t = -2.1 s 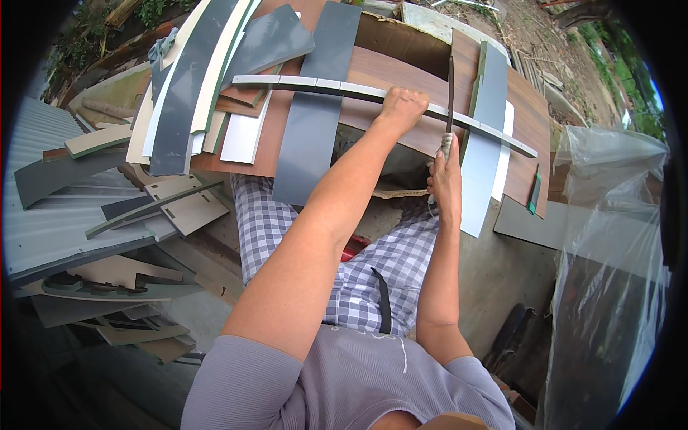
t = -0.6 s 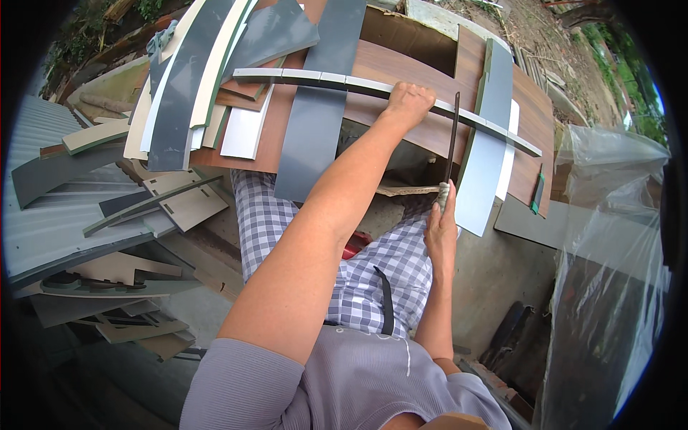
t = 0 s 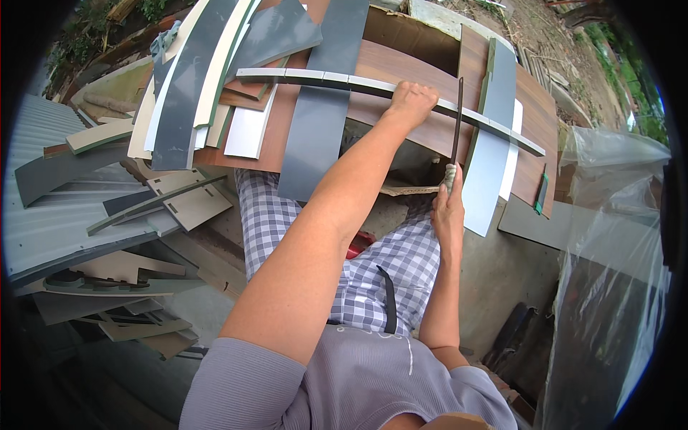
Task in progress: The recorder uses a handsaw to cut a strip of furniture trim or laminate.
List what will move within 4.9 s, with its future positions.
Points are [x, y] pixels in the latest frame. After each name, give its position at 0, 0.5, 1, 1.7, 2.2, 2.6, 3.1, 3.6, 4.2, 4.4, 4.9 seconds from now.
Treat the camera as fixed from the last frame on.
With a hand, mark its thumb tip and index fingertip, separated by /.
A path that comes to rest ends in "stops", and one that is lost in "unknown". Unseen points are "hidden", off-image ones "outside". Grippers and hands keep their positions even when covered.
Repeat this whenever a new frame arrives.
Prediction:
handsaw with wrapped handle: [455, 145] [460, 114] [456, 135] [455, 137] [451, 169] [457, 126] [458, 119] [453, 150] [453, 158] [460, 108] [453, 148]
right hand: [444, 189]/[458, 167] [451, 144]/[461, 129] [448, 174]/[460, 154] [445, 177]/[460, 156] [437, 216]/[452, 192] [445, 165]/[460, 146] [448, 154]/[459, 137] [439, 191]/[454, 169] [440, 201]/[453, 180] [449, 143]/[460, 126] [440, 191]/[453, 171]

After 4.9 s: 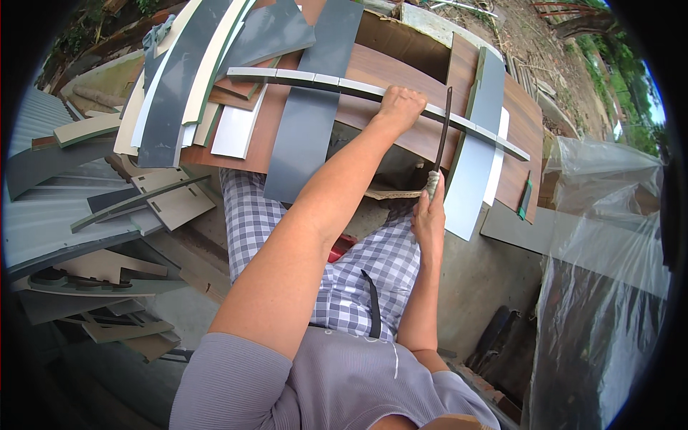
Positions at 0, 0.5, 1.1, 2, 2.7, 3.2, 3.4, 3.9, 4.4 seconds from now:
handsaw with wrapped handle: [440, 154] [439, 171] [438, 171] [445, 125] [430, 156] [443, 151] [440, 107] [441, 134] [437, 149]
long narrow silver trim strip: [383, 95] [384, 94] [383, 94] [381, 93] [377, 84] [374, 85] stops
left hand: [413, 106]/[414, 105] [413, 107]/[415, 106] [415, 105]/[413, 105] [412, 104]/[413, 103] [409, 91]/[410, 91] stops
right hand: [425, 196]/[438, 176] [423, 214]/[439, 193] [423, 210]/[437, 191] [430, 159]/[444, 142] [411, 191]/[423, 176] [434, 205]/[449, 181] [436, 147]/[448, 126] [435, 182]/[448, 158] [427, 195]/[442, 169]

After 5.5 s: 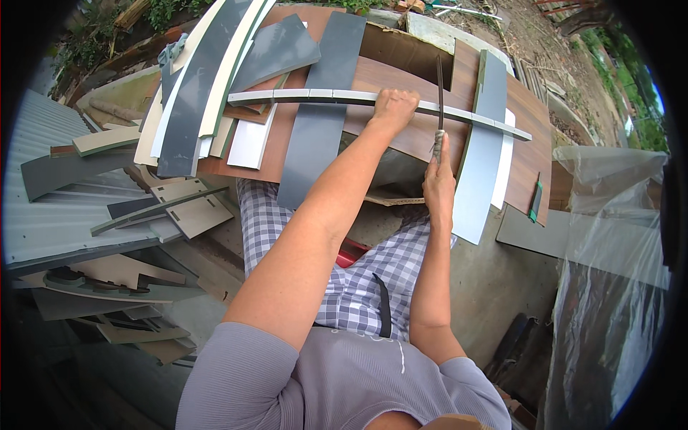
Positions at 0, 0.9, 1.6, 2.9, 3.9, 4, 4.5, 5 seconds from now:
handsaw with wrapped handle: [441, 118] [438, 160] [437, 164] [438, 166] [443, 110] [441, 115] [441, 129] [438, 157]
right hand: [434, 161]/[448, 138] [429, 208]/[443, 184] [428, 211]/[444, 186] [426, 216]/[444, 192] [435, 154]/[449, 130] [434, 161]/[449, 136] [432, 174]/[448, 150] [428, 206]/[443, 179]

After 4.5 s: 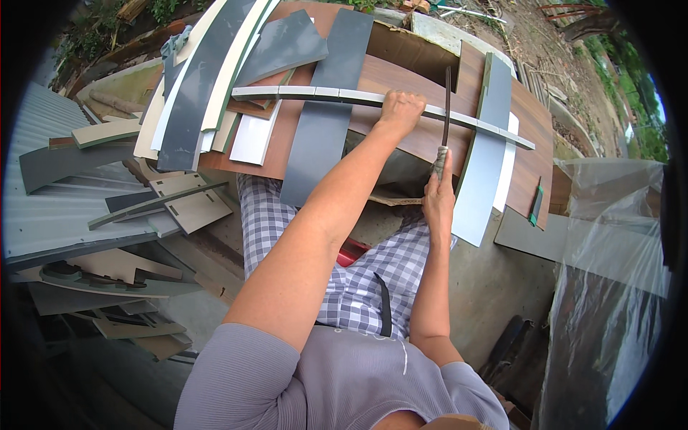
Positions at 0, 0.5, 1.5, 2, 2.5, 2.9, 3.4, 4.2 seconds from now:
handsaw with wrapped handle: [446, 131] [442, 159] [447, 124] [445, 138] [442, 162] [447, 118] [447, 130] [442, 155]
right hand: [436, 175]/[452, 152] [430, 208]/[447, 182] [435, 168]/[452, 146] [437, 183]/[453, 158] [431, 210]/[449, 184] [437, 162]/[453, 139] [435, 176]/[453, 152] [428, 199]/[449, 175]

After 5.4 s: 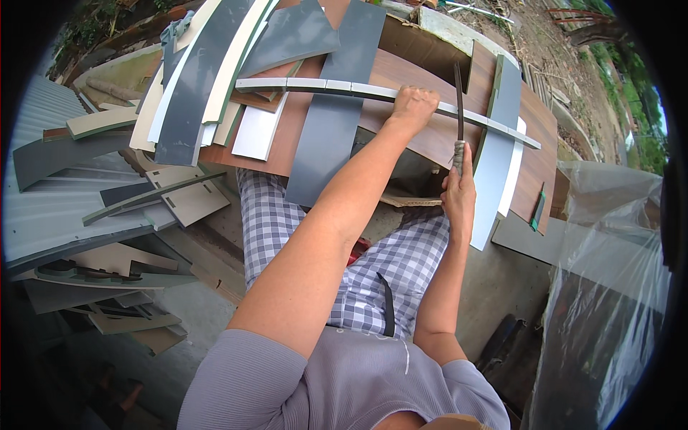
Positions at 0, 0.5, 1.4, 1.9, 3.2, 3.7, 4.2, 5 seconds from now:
handsaw with wrapped handle: [460, 128] [457, 126] [456, 146] [455, 146] [452, 147] [460, 120] [452, 153] [448, 161]
right hand: [454, 170]/[467, 145] [448, 169]/[461, 146] [445, 192]/[461, 167] [441, 190]/[460, 167] [437, 194]/[456, 170] [449, 156]/[467, 134] [440, 198]/[460, 174] [430, 207]/[450, 182]

